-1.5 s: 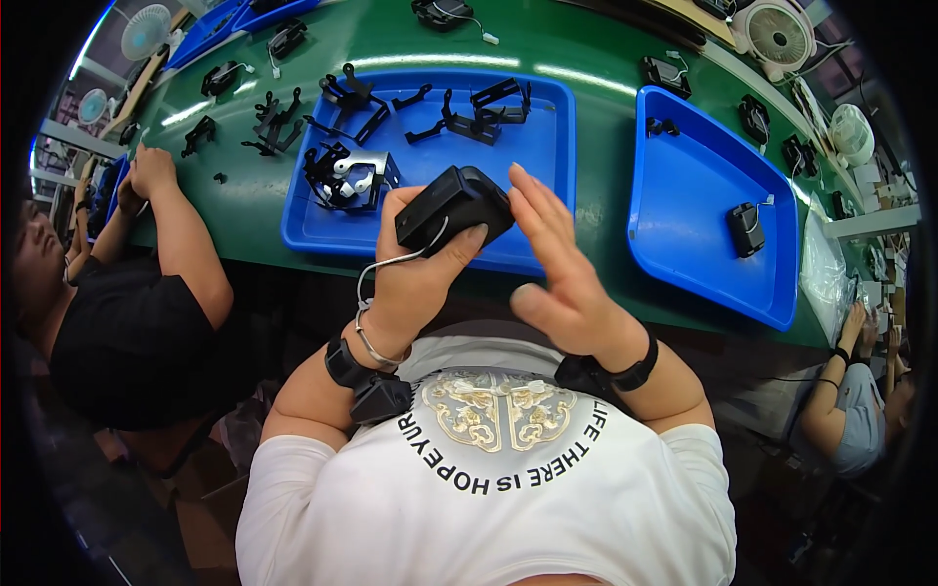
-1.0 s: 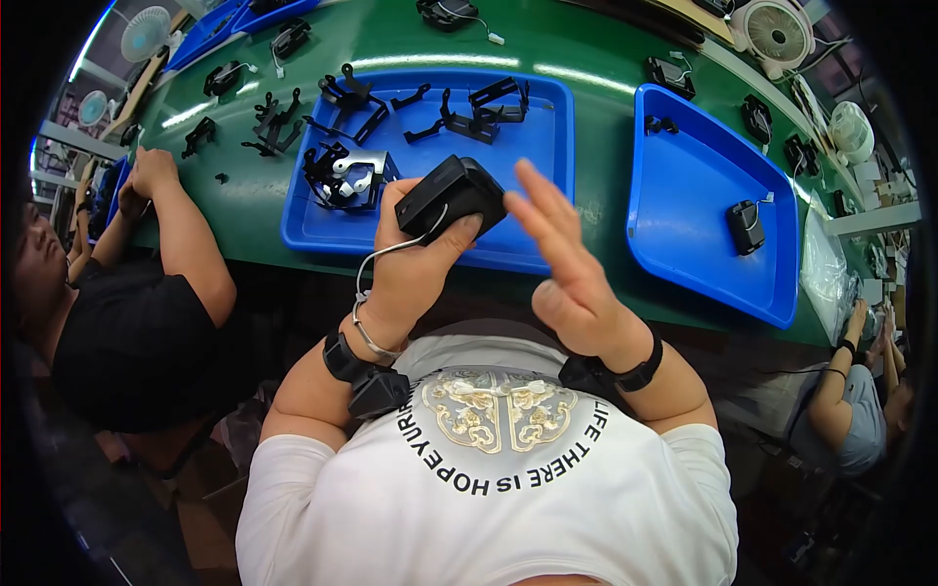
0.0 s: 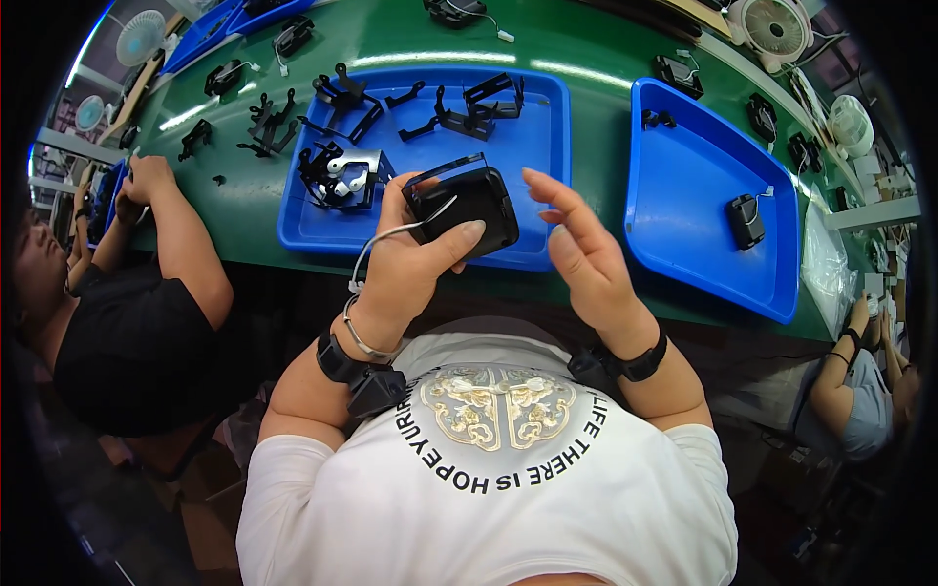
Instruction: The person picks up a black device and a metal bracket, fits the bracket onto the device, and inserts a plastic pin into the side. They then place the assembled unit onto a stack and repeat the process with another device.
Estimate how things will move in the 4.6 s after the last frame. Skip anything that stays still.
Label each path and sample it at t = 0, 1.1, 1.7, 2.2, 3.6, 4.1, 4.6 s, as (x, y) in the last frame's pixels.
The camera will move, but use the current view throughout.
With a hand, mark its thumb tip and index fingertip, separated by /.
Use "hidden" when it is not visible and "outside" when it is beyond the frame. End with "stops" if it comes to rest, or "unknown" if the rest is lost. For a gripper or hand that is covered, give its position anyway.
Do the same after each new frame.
black device with bracket and white cable: (463, 212) (508, 231) (482, 228) (490, 232) (546, 112) (540, 130) (534, 128)
left hand: (473, 226)/(436, 182) (458, 224)/(472, 178) (426, 201)/(462, 173) (437, 211)/(471, 181) (492, 101)/(524, 94) (484, 104)/(517, 104) (479, 109)/(508, 107)
right hand: (561, 228)/(535, 179) (548, 246)/(546, 192) (551, 246)/(533, 189) (539, 251)/(535, 195) (600, 118)/(582, 83) (589, 141)/(579, 100) (586, 131)/(570, 97)

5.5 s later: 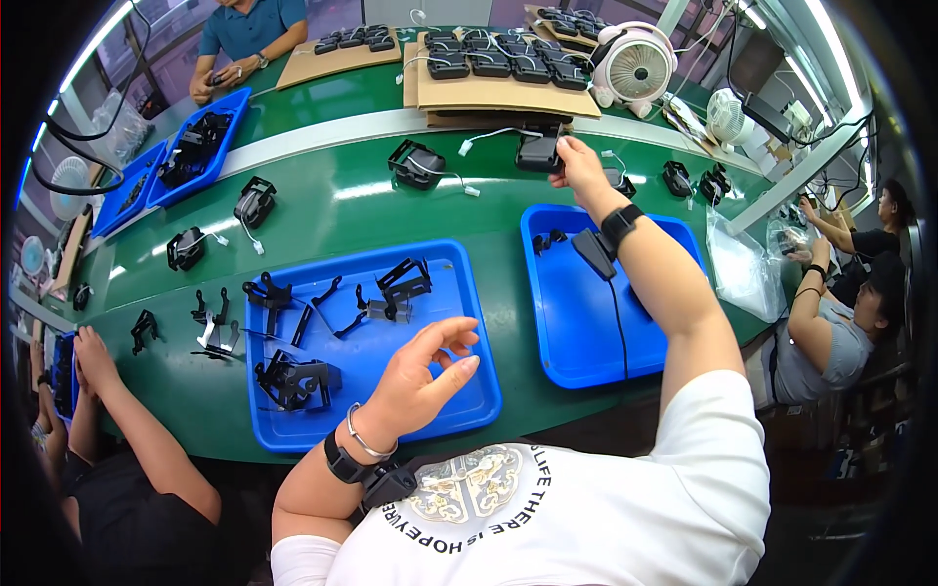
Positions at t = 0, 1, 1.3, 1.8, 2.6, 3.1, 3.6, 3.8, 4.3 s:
black device with bracket and white cable: (539, 151) (557, 180) stops
black device with white cable: hidden (568, 74) (567, 76) (567, 135) (408, 462) (389, 469) (386, 461) (385, 451) (409, 441)
black U-shaped metal bracket: (385, 309) (385, 309) (385, 309) (385, 309) (385, 309) (389, 302) (424, 362) (442, 391) (471, 466)
left hand: (475, 365)/(472, 322) (476, 378)/(480, 359) (476, 372)/(481, 354) (471, 374)/(468, 328) (402, 470)/(402, 430) (397, 492)/(381, 450) (394, 471)/(379, 444) (387, 464)/(372, 438) (399, 435)/(406, 417)
right hand: (559, 141)/(549, 144) (552, 76)/(581, 75) (556, 84)/(584, 76) (563, 170)/(590, 103) (460, 424)/(447, 377) (406, 310)/(411, 291) (446, 348)/(445, 336) (473, 381)/(466, 353) (488, 433)/(473, 411)

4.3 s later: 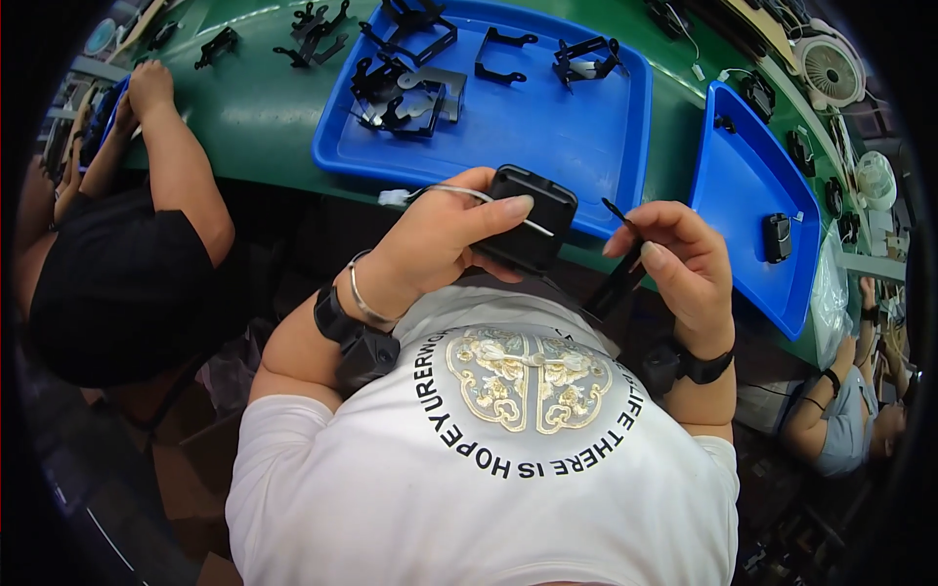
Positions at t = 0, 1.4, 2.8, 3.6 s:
black device with white cable: (525, 220) (491, 168) (511, 216) (531, 225)
black U-shaped metal bracket: (621, 275) (523, 228) (528, 277) (544, 281)
left hand: (525, 201)/(529, 192) (507, 192)/(468, 126) (519, 252)/(506, 161) (548, 265)/(535, 175)
right hand: (649, 249)/(631, 217) (568, 193)/(570, 193) (588, 250)/(600, 215) (582, 253)/(598, 229)

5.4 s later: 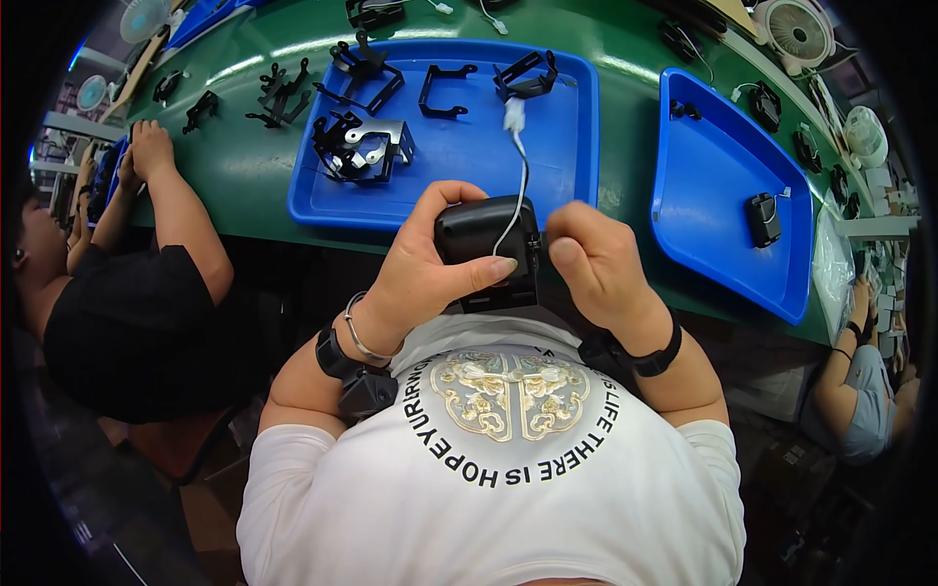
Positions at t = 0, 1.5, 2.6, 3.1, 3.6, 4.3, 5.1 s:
black device with white cable: (485, 242) (471, 194) (453, 176) (460, 186) (464, 188) (463, 185) (508, 222)
black U-shaped metal bracket: (501, 297) (508, 247) (491, 230) (499, 236) (504, 237) (502, 239) (527, 278)
small black plastic knob pin: (544, 242) (522, 193) (502, 170) (506, 179) (511, 183) (514, 184) hidden
left hand: (508, 264)/(486, 203) (489, 217)/(455, 168) (478, 197)/(439, 150) (479, 206)/(442, 163) (484, 202)/(446, 157) (490, 203)/(451, 158) (531, 249)/(505, 193)
right hand: (546, 240)/(553, 233) (573, 234)/(547, 171) (550, 260)/(516, 179) (560, 230)/(536, 149) (543, 257)/(514, 179) (558, 256)/(520, 182) (552, 219)/(556, 182)

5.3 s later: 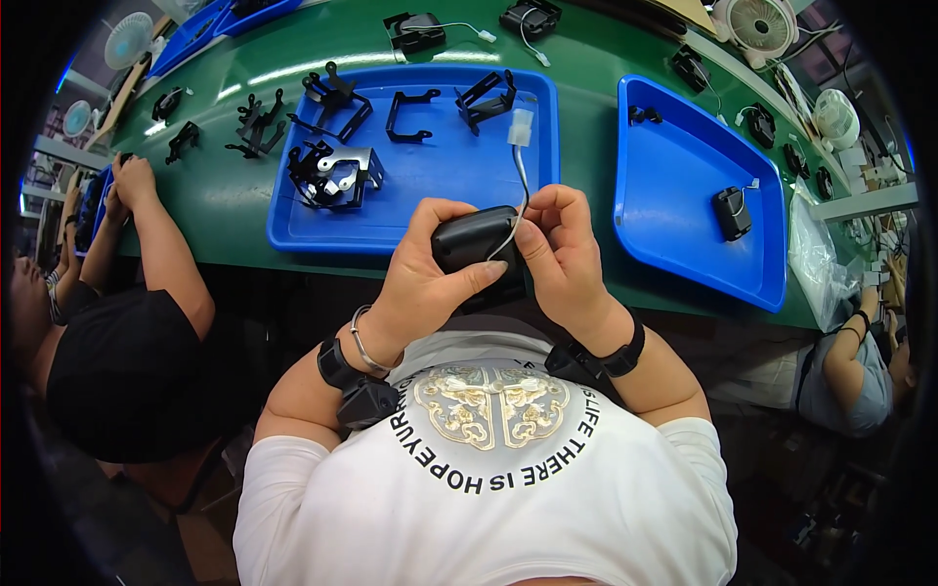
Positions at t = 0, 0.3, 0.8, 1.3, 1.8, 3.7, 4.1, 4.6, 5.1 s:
black device with white cable: (478, 243) (472, 246) (489, 242) (490, 310) (474, 297) (478, 251) (473, 242) (492, 262) (494, 253)
black U-shaped metal bracket: (495, 294) (489, 300) (517, 294) (490, 367) (491, 349) (482, 215) (471, 207) (495, 239) (496, 243)
small black plastic knob pin: (652, 116) (652, 116) (652, 116) (652, 116) (646, 114) (530, 258) (526, 247) hidden hidden
left hand: (499, 271)/(475, 218) (496, 264)/(473, 218) (500, 281)/(479, 210) (474, 333)/(502, 253) (463, 306)/(486, 241) (475, 245)/(458, 197) (472, 247)/(448, 198) (494, 268)/(474, 212) (502, 270)/(490, 219)
right hand: (517, 230)/(521, 198) (520, 245)/(510, 209) (531, 243)/(525, 201) (665, 106)/(664, 95) (643, 122)/(641, 107) (528, 260)/(529, 244) (538, 244)/(523, 245) (547, 234)/(520, 236) (547, 214)/(523, 218)

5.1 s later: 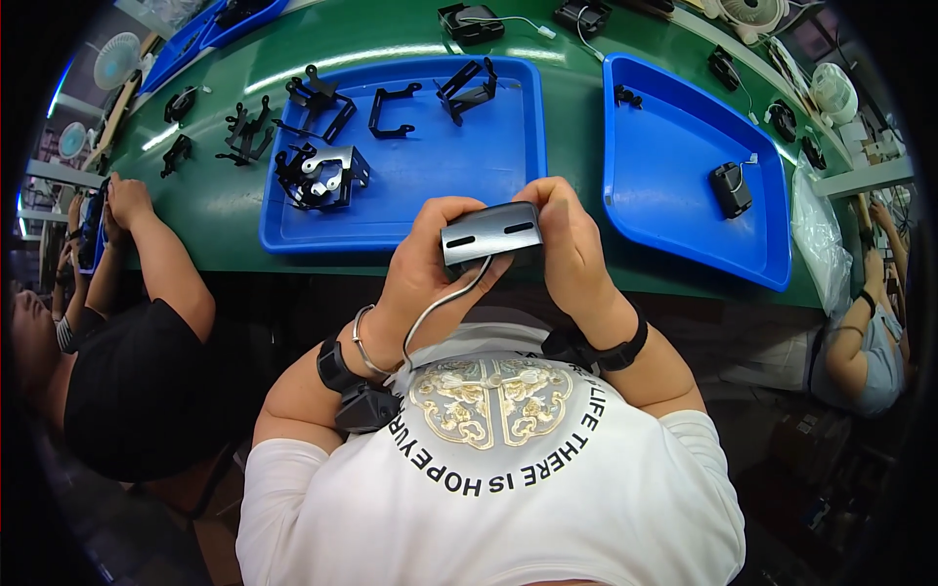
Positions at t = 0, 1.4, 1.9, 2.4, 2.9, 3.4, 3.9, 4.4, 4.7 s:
black device with white cable: (490, 243) (436, 182) (435, 176) (427, 170) (427, 169) (444, 175) (442, 169) (447, 170) (451, 175)
black U-shaped metal bracket: (491, 233) (402, 184) (397, 176) (403, 169) (407, 171) (411, 172) (415, 161) (421, 159) (427, 166)
small black plastic knob pin: hidden (473, 161) (473, 160) (466, 146) (460, 140) (483, 159) (482, 151) (488, 154) (492, 160)
left hand: (499, 260)/(482, 208) (446, 207)/(414, 176) (440, 188)/(411, 163) (449, 185)/(413, 160) (451, 191)/(417, 164) (447, 186)/(417, 163) (457, 177)/(431, 159) (460, 179)/(435, 161) (467, 185)/(435, 163)
right hand: (541, 199)/(518, 205) (503, 276)/(478, 188) (508, 217)/(493, 140) (511, 228)/(498, 143) (506, 241)/(479, 159) (525, 213)/(512, 126) (504, 242)/(508, 146) (507, 236)/(512, 147) unknown

